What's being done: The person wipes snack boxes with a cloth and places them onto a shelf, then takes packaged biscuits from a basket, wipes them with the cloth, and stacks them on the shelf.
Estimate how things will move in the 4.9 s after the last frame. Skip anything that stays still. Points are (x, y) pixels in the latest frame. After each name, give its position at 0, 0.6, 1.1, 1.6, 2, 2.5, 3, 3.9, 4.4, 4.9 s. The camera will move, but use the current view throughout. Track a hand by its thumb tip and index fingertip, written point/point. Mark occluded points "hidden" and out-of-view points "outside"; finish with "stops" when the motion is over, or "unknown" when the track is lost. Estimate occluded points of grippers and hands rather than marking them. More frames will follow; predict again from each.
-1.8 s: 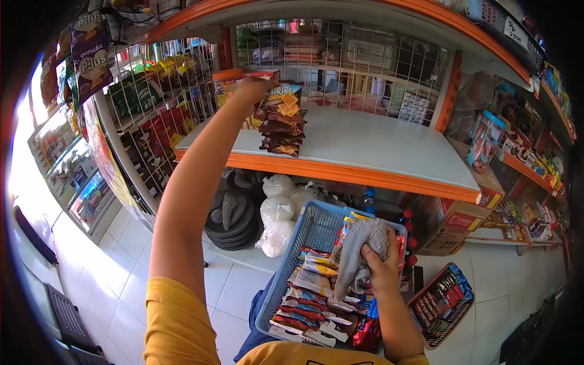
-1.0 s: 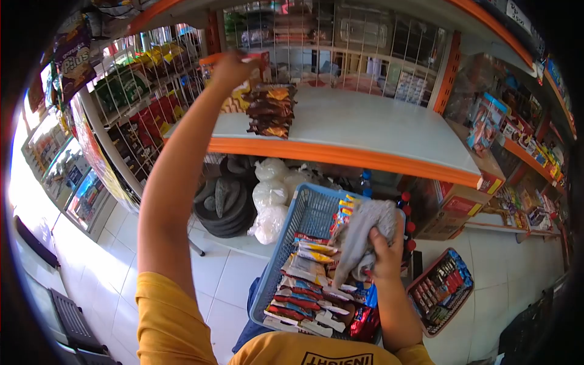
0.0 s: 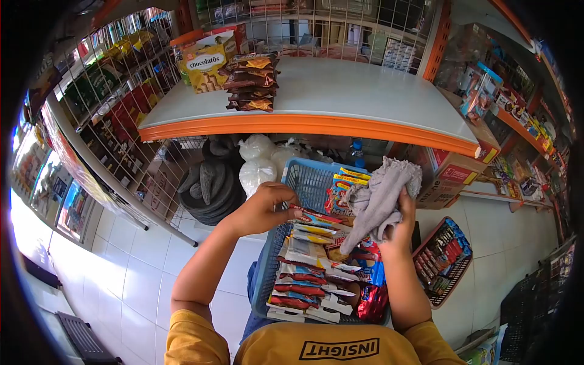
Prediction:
grey cloth: (381, 199) (375, 204) (328, 233) (323, 237) (369, 205) (334, 244) (347, 223) (427, 221) (415, 226) (422, 239)
brown and blue Malkist biscuit packet: (319, 219) (315, 210) (335, 186) (326, 194) (311, 201) (327, 174) (254, 46) (255, 54) stops
yellow and white Gery Malkist packet: hidden hidden hidden hidden hidden hidden (315, 214) (315, 214) (326, 213) (328, 213)
left hand: (298, 212)/(301, 206) (292, 181)/(302, 183) (314, 179)/(331, 175) (303, 181)/(327, 174) (280, 162)/(302, 166) (314, 124)/(309, 139) (257, 27)/(236, 34) (319, 183)/(320, 158) (316, 205)/(317, 198) (319, 192)/(317, 188)
right hand: (406, 188)/(393, 176) (387, 194)/(388, 177) (324, 250)/(336, 214) (323, 256)/(332, 221) (367, 204)/(376, 179) (332, 234)/(339, 199) (341, 226)/(348, 195) (445, 204)/(434, 191) (425, 224)/(440, 206) (431, 238)/(450, 221)

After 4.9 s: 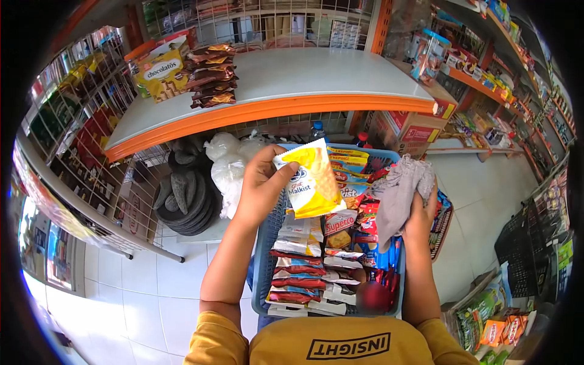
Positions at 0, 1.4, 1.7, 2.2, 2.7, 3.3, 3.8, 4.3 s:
grey cloth: (401, 192) (384, 178) stops
yellow and white Gery Malkist packet: (310, 179) (338, 171) (335, 177) (330, 184) stops
left hand: (296, 164)/(294, 161) (347, 156)/(344, 129) (344, 163)/(342, 138) (341, 171)/(342, 147) stops
right hand: (410, 188)/(424, 170) (385, 174)/(392, 157) (384, 175)/(393, 158) (384, 179)/(394, 162) stops

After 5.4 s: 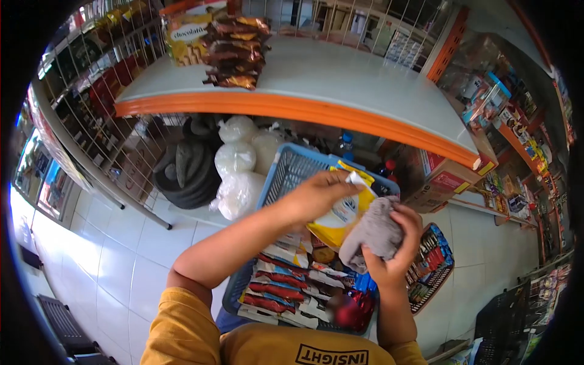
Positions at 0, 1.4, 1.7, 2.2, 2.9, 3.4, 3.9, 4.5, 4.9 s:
grey cloth: (376, 233) (388, 208) (331, 265) (380, 262) (398, 268) (392, 265) (374, 267) (374, 271) (397, 226)
yellow and white Gery Malkist packet: (342, 212) (354, 232) (338, 192) (334, 73) (330, 82) stops
yellow and white Gery Malkist packet: (295, 234) (295, 234) (295, 234) (295, 234) (295, 234) (297, 233) (332, 249) (333, 252) (376, 236)
left hand: (357, 189)/(363, 189) (361, 196)/(360, 197) (335, 143)/(335, 152) (334, 50)/(324, 35) (316, 222)/(316, 211) (293, 227)/(308, 213) (332, 211)/(339, 209) (333, 208)/(341, 210) (370, 269)/(375, 208)
right hand: (370, 241)/(395, 212) (390, 206)/(366, 185) (332, 242)/(348, 202) (393, 260)/(404, 229) (418, 264)/(420, 245) (414, 262)/(414, 244) (373, 277)/(390, 244) (371, 281)/(389, 245) (376, 237)/(405, 206)

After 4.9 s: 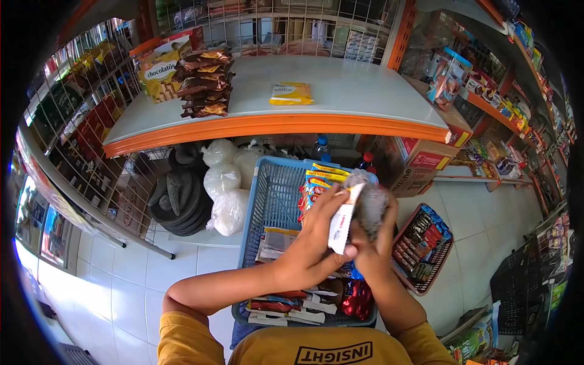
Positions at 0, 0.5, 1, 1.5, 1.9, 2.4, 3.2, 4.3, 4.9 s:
grey cloth: (370, 208) (339, 212) (336, 263) (379, 238) (373, 232) (370, 230) (367, 238) (372, 235) (366, 237)
yellow and white Gery Malkist packet: (344, 217) (315, 192) (304, 205) (314, 216) (315, 219) (316, 221) (320, 232) (322, 229) (322, 226)
left hand: (352, 250)/(344, 195) (316, 213)/(322, 185) (281, 194)/(313, 190) (295, 201)/(318, 203) (296, 202)/(320, 204) (298, 203)/(319, 205) (309, 215)/(323, 218) stops
right hand: (352, 221)/(374, 189) (317, 242)/(347, 184) (339, 281)/(336, 243) (385, 254)/(401, 205) (376, 248)/(404, 192) (372, 244)/(395, 193) (366, 250)/(387, 205) (372, 243)/(398, 203) (367, 245)/(398, 207)

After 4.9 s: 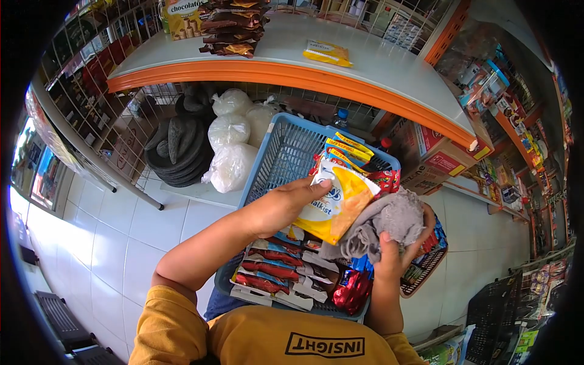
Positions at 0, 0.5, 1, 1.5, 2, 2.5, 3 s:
grey cloth: (383, 225) (329, 231) (386, 215) (377, 232) (374, 235) stops
yellow and white Gery Malkist packet: (335, 202) (338, 177) (314, 95) (333, 40) (333, 50) stops
yellow and white Gery Malkist packet: hidden hidden (288, 216) (288, 216) (288, 216) (288, 216) (308, 208)
left hand: (325, 181)/(335, 189) (332, 184)/(342, 158) (321, 104)/(310, 75) (339, 34)/(298, 12) (328, 41)/(318, 19) (330, 205)/(347, 165) (292, 219)/(299, 196)
right hand: (384, 235)/(421, 201) (331, 245)/(337, 216) (384, 226)/(402, 204) (367, 247)/(385, 221) (368, 249)/(386, 223) (367, 247)/(384, 219) (367, 244)/(385, 215)

